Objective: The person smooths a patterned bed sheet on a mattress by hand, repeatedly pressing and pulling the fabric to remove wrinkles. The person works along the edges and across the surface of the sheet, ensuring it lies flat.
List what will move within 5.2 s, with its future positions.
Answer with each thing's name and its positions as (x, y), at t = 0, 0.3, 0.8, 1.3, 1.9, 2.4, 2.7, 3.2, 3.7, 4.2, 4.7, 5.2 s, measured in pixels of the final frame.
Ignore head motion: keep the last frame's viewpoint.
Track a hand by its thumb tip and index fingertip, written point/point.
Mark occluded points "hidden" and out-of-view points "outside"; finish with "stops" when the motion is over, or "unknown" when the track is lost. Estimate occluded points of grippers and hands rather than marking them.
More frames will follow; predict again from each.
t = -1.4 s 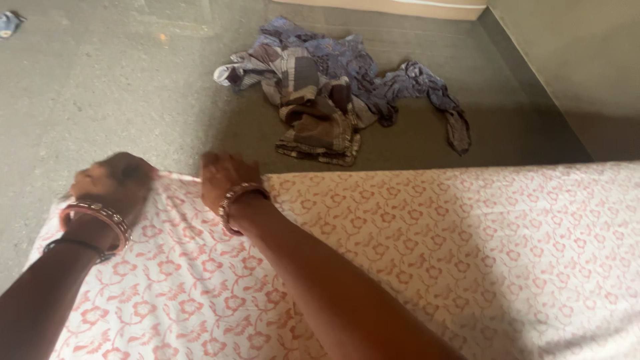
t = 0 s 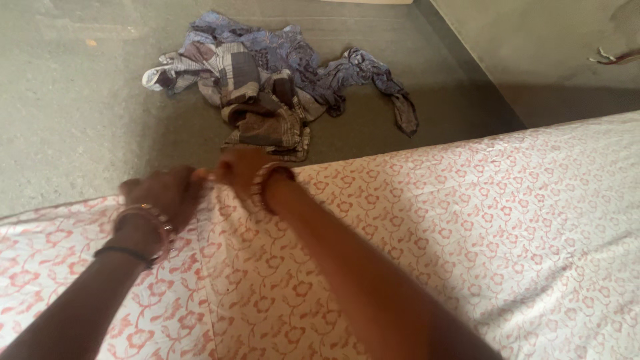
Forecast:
white bed sheet with pink floral pattern: (400, 245) (422, 243) (444, 259) (464, 265) (497, 254) (511, 252) (517, 246) (423, 265) (410, 264) (420, 255) (353, 248) (342, 241)
left hand: (210, 178)/(197, 192) (245, 174)/(235, 175) (246, 161)/(233, 162) (273, 173)/(263, 176) (280, 159)/(261, 175) (283, 155)/(265, 172) (286, 153)/(270, 164) (283, 155)/(269, 162) (283, 165)/(271, 169) (205, 204)/(185, 177) (154, 208)/(135, 178) (135, 188)/(122, 207)
right hand: (215, 178)/(230, 182) (248, 173)/(257, 174) (250, 167)/(268, 178) (293, 171)/(302, 171) (327, 163)/(340, 163) (329, 155)/(343, 159) (356, 159)/(363, 158) (383, 154)/(389, 145) (410, 164)/(405, 145) (240, 201)/(234, 185) (160, 205)/(165, 175) (122, 228)/(146, 171)

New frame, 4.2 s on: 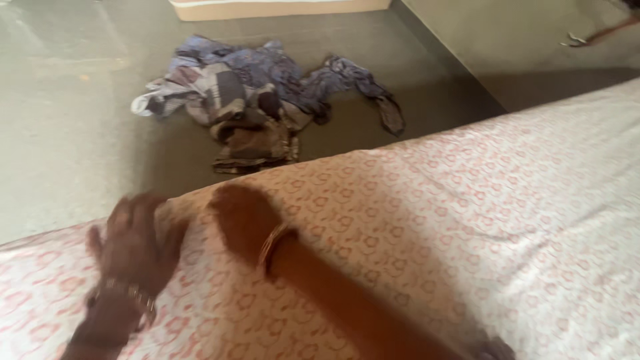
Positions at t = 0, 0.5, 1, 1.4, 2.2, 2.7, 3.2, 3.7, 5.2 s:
white bed sheet with pink floral pattern: (400, 255) (333, 255) (322, 250) (337, 246) (522, 175) (475, 223) (462, 217) (499, 195) (531, 179)
left hand: (182, 227)/(160, 202) (129, 236)/(108, 208) (109, 219)/(98, 238) (161, 202)/(146, 196) (278, 198)/(273, 186) (267, 189)/(252, 198) (272, 170)/(257, 177) (310, 170)/(296, 178) (365, 178)/(354, 157)
right hand: (217, 221)/(210, 205) (134, 233)/(138, 202) (95, 261)/(117, 201) (246, 166)/(278, 163) (291, 199)/(282, 171) (281, 189)/(287, 189) (291, 180)/(290, 170) (346, 166)/(349, 167) (383, 163)/(383, 159)

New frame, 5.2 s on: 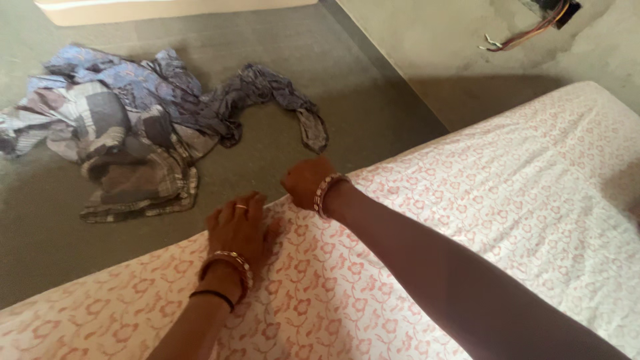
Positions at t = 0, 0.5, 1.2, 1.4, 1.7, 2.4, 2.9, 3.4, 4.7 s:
white bed sheet with pink floral pattern: (450, 205) (383, 255) (406, 271) (405, 267) (390, 259) (435, 272) (440, 258) (447, 251) outside
left hand: (275, 223)/(262, 196) (278, 226)/(263, 212) (276, 227)/(258, 212) (277, 226)/(257, 212) (276, 228)/(255, 212) (369, 223)/(345, 184) (369, 219)/(347, 185) (368, 215)/(348, 185) (479, 199)/(452, 163)
right hand: (299, 196)/(300, 191) (346, 189)/(345, 183) (363, 176)/(358, 171) (367, 166)/(366, 167) (358, 159)/(357, 161) (383, 164)/(378, 163) (402, 154)/(398, 153) (421, 146)/(416, 140) (513, 161)/(533, 145)

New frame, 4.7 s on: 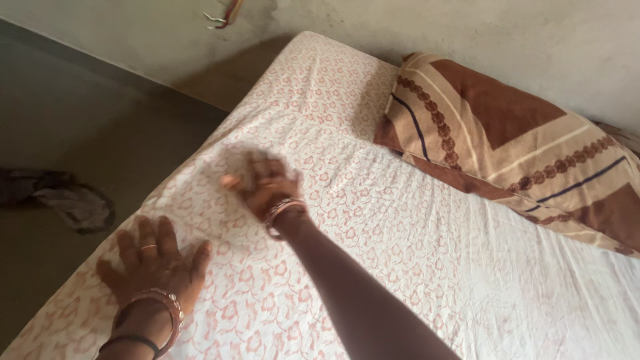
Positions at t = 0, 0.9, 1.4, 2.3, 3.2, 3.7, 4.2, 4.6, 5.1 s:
white bed sheet with pink floral pattern: (380, 235) (382, 224) (382, 205) (295, 234) (347, 242) (283, 307) outside outside hidden
left hand: (207, 245)/(160, 215) (231, 215)/(191, 186) (231, 192)/(183, 173) (229, 193)/(187, 175) (200, 188)/(184, 165) outside outside unknown
right hand: (225, 184)/(249, 152) (232, 136)/(231, 126) (240, 125)/(252, 104) (218, 138)/(213, 137) (201, 191)/(223, 162) outside outside outside unknown

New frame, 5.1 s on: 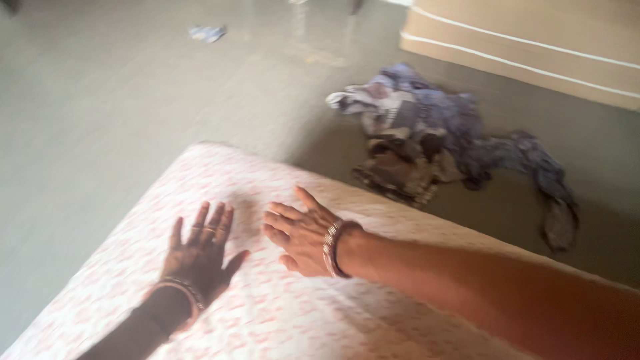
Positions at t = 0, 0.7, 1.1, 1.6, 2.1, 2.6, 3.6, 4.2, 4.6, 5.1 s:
white bed sheet with pink floral pattern: (300, 305) (277, 262) (286, 309) (307, 335) (248, 307) (167, 313) (220, 283) (272, 316) (336, 329) (314, 337)
left hand: (245, 252)/(231, 205) (127, 216)/(108, 185) (144, 262)/(129, 219) (173, 251)/(172, 206) (120, 252)/(104, 213) outside (11, 286)/outside (185, 290)/(179, 242) (206, 244)/(201, 203) (209, 237)/(205, 197)
right hand: (285, 261)/(269, 227) (130, 233)/(122, 190) (151, 235)/(156, 203) (174, 233)/(180, 200) (116, 236)/(133, 201) outside (68, 215)/(74, 189) (183, 268)/(180, 227) (204, 227)/(223, 189) (186, 284)/(209, 236)

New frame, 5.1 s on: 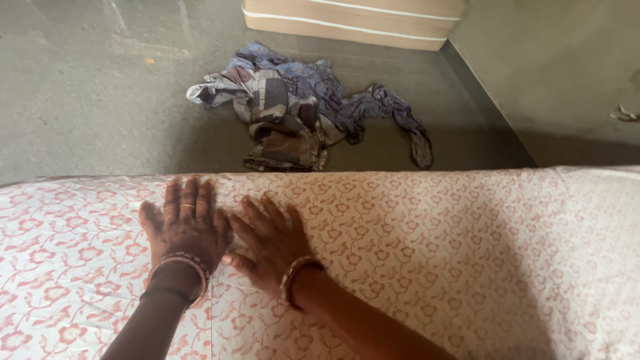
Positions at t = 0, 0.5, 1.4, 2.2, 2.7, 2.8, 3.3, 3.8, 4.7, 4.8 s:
white bed sheet with pink floral pattern: (360, 265) (319, 264) (304, 266) (305, 270) (305, 270) (305, 270) (305, 270) (305, 270) (311, 272) (308, 276)
left hand: (222, 217)/(208, 180) (225, 214)/(209, 183) (228, 266)/(233, 241) (231, 261)/(231, 238) (229, 261)/(229, 240) (232, 262)/(230, 239) (235, 260)/(230, 240) (234, 260)/(232, 241) (145, 260)/(141, 213) (138, 252)/(128, 206)
right hand: (223, 257)/(230, 211) (295, 176)/(313, 155) (281, 197)/(282, 174) (280, 195)/(283, 174) (279, 197)/(283, 174) (279, 197)/(283, 173) (280, 197)/(283, 176) (279, 196)/(283, 174) (138, 305)/(140, 238) (140, 294)/(148, 228)

